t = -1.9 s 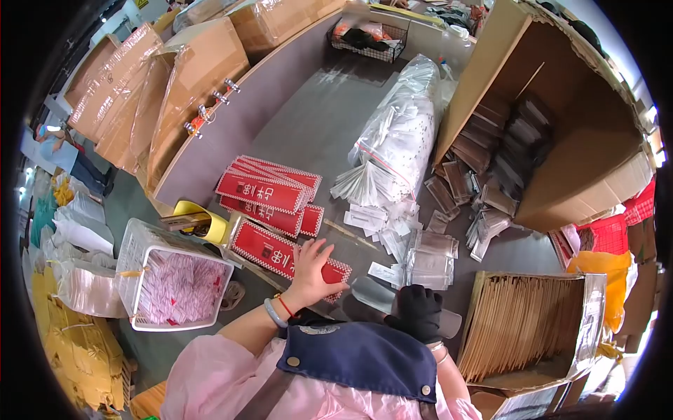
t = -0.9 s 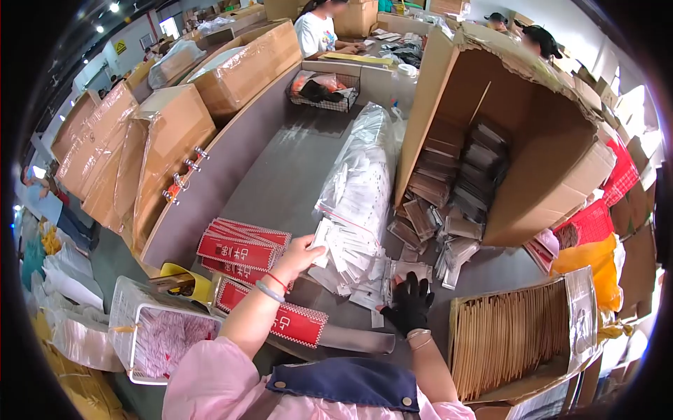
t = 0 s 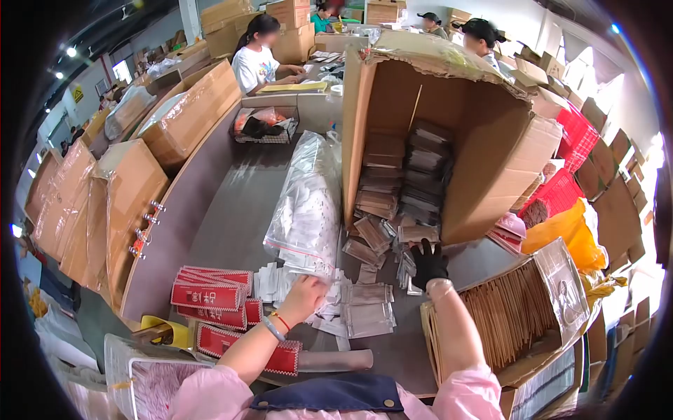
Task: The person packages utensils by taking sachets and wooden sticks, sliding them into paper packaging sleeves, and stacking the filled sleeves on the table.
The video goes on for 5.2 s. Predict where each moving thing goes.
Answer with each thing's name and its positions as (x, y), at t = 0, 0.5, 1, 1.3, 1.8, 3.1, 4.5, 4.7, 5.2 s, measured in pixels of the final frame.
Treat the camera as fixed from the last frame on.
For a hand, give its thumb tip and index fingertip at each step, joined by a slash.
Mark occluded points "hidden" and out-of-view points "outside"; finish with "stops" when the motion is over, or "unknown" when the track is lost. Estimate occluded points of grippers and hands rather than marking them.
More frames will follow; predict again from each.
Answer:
red paper sleeve: (242, 348) (242, 348) (242, 348) (242, 348) (242, 348) (259, 354) (206, 308) stops
stack of clear brownish packets: (410, 265) (391, 274) (384, 278) stops
left hand: (321, 298)/(327, 289) (320, 300)/(324, 286) (329, 314)/(325, 296) (366, 319)/(370, 301) (365, 318)/(363, 299) (317, 370)/(318, 345) (293, 331)/(273, 301) (299, 295)/(281, 274) (305, 310)/(300, 302)
right hand: (413, 278)/(412, 246) (404, 265)/(404, 261) (402, 317)/(413, 292) (482, 342)/(493, 334) (489, 345)/(495, 339) (335, 361)/(339, 352) (317, 368)/(321, 342) (352, 354)/(360, 334) (385, 348)/(394, 331)

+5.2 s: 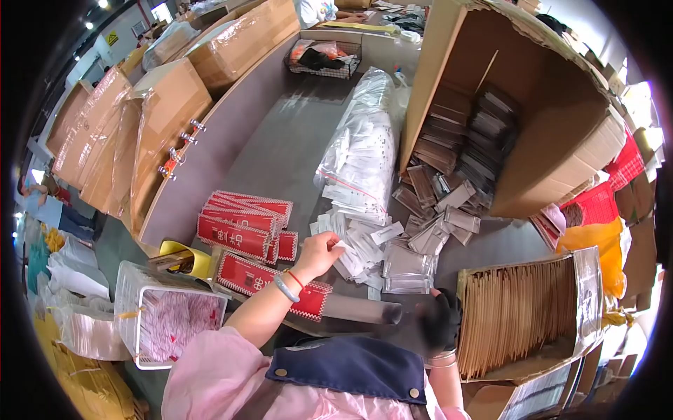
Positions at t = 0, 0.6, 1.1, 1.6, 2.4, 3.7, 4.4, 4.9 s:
flat metal guide blade: (345, 308) (345, 308) (345, 308) (345, 308) (345, 308) (359, 310) (366, 305) (366, 305)
red paper sleeve: (263, 283) (263, 283) (263, 283) (267, 285) (286, 292) (270, 178) stops
bunch of wooden sticks: hidden hidden hidden (373, 314) (374, 294) hidden hidden hidden
white sachet with clear packet: (343, 247) (406, 251) (409, 262) (368, 309) hidden hidden hidden hidden
white sachet with clear packet: hidden hidden hidden hidden hidden hidden (395, 263) (406, 280)
left hand: (344, 252)/(340, 243) (392, 255)/(389, 249) (395, 271)/(397, 259) (323, 320)/(331, 291) (348, 310)/(363, 288) (328, 302)/(308, 265) (387, 268)/(382, 261) (392, 291)/(393, 280)
right hand: (420, 309)/(434, 293) (506, 332)/(517, 330) (510, 335)/(516, 330) (399, 325)/(397, 312) (384, 303)/(401, 296) (359, 328)/(374, 305) (509, 333)/(513, 330) (515, 326)/(518, 320)

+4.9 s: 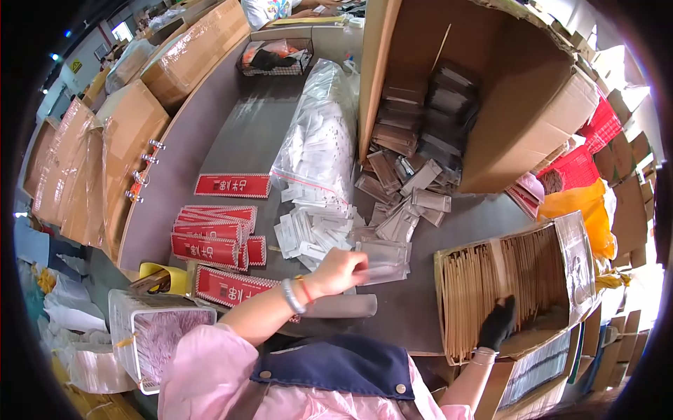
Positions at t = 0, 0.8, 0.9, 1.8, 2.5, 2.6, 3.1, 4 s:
flat metal guide blade: (326, 306) (326, 306) (326, 306) (358, 304) (324, 302) stops
red paper sleeve: (240, 291) (256, 295) (254, 295) (207, 226) stops
bunch of wooden sticks: (500, 271) (331, 297) hidden hidden hidden hidden hidden hidden
white sachet with clear packet: (376, 270) (332, 301) hidden hidden hidden hidden hidden hidden
white sachet with clear packet: hidden hidden hidden hidden hidden hidden (385, 252) (333, 305)
left hand: (364, 283)/(363, 272) (319, 317)/(322, 289) (320, 312)/(323, 286) (302, 306)/(281, 271) (311, 261)/(313, 253) (310, 258)/(310, 257) (374, 264)/(380, 247) (309, 323)/(311, 293)
right hand: (501, 302)/(504, 296) (343, 308)/(344, 296) (338, 304)/(345, 290) (354, 319)/(362, 292) (417, 308)/(434, 291) (445, 307)/(464, 294) (493, 314)/(496, 313) (369, 312)/(366, 301)

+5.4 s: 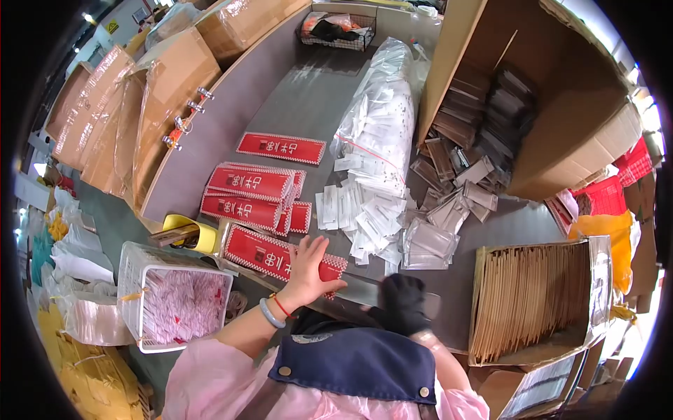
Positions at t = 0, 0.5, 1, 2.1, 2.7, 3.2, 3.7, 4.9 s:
flat metal guide blade: (375, 293) (394, 289) (394, 289) (394, 289) (394, 289) (413, 282) (392, 299) (369, 292)
red paper sleeve: (277, 259) (282, 260) (282, 260) (280, 262) (301, 270) (265, 212) (244, 194) (244, 194)
red paper sleeve: hidden hidden hidden hidden hidden (288, 266) (276, 260) (271, 257)
white sachet with clear packet: hidden hidden (431, 233) (378, 293) hidden hidden hidden hidden
left hand: (341, 285)/(326, 241) (361, 227)/(365, 223) (418, 244)/(428, 230) (341, 301)/(348, 268) (364, 297)/(375, 270) (318, 238)/(323, 235) (342, 283)/(328, 243) (419, 239)/(425, 232)
right hand: (368, 311)/(382, 283) (510, 305)/(522, 299) (522, 319)/(527, 316) (413, 303)/(411, 293) (374, 291)/(385, 279) (400, 301)/(416, 277) (388, 315)/(401, 289) (517, 313)/(529, 309)

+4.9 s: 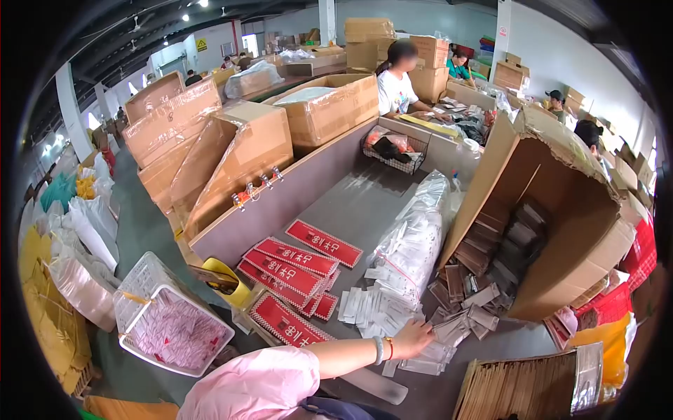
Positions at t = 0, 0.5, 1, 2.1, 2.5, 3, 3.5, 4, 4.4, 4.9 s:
flat metal guide blade: (363, 379) (363, 379) (363, 379) (389, 385) (381, 374) stops
red paper sleeve: (291, 329) (296, 334) (307, 346) (304, 254) stops
red paper sleeve: hidden hidden hidden (295, 332) (295, 331) (295, 331) (295, 331) (295, 331) (300, 336) (316, 346)
bunch of wooden sticks: hidden (410, 379) (382, 377) hidden hidden hidden hidden hidden hidden hidden
bunch of wooden sticks: hidden hidden hidden hidden hidden hidden hidden (435, 375) (377, 379) hidden
white sachet with clear packet: hidden hidden hidden hidden hidden hidden (437, 348) (395, 377) (373, 380) hidden
left hand: (421, 345)/(428, 340) (361, 378)/(372, 361) (350, 382)/(367, 360) (346, 367)/(344, 331) (380, 334)/(390, 317) (424, 345)/(430, 336) (423, 352)/(434, 340) (387, 376)/(390, 369) (345, 383)/(362, 360) (369, 377)/(385, 360)
right hand: (499, 418)/(512, 414) (430, 400)/(433, 392) (399, 389)/(403, 382) (381, 398)/(398, 379) (407, 381)/(425, 367) outside outside (439, 393)/(439, 390) (399, 396)/(401, 386) (378, 386)/(396, 372)

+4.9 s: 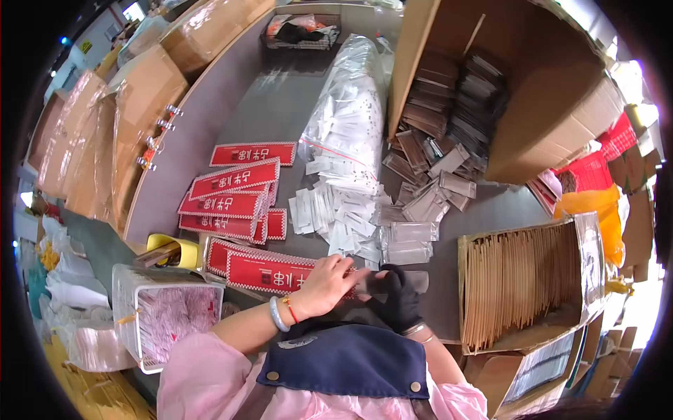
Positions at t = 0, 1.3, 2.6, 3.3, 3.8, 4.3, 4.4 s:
flat metal guide blade: (376, 282) (336, 291) (366, 290) (366, 290) (366, 290) (389, 280) (393, 282)
red paper sleeve: (284, 275) (233, 179) stops
red paper sleeve: hidden (259, 269) (259, 269) (263, 269) (283, 275) (251, 221) (233, 200)
bunch of wooden sticks: hidden hidden hidden (382, 286) (367, 284) hidden hidden
left hand: (351, 291)/(361, 266) (320, 227)/(305, 201) (411, 234)/(416, 226) (338, 303)/(346, 276) (343, 303)/(353, 273) (308, 258)/(311, 255) (279, 235)/(287, 222)
right hand: (366, 297)/(380, 276) (370, 290)/(384, 262) (504, 306)/(513, 304) (422, 301)/(421, 288) (384, 291)/(388, 282) (385, 298)/(402, 271) (388, 300)/(406, 274)

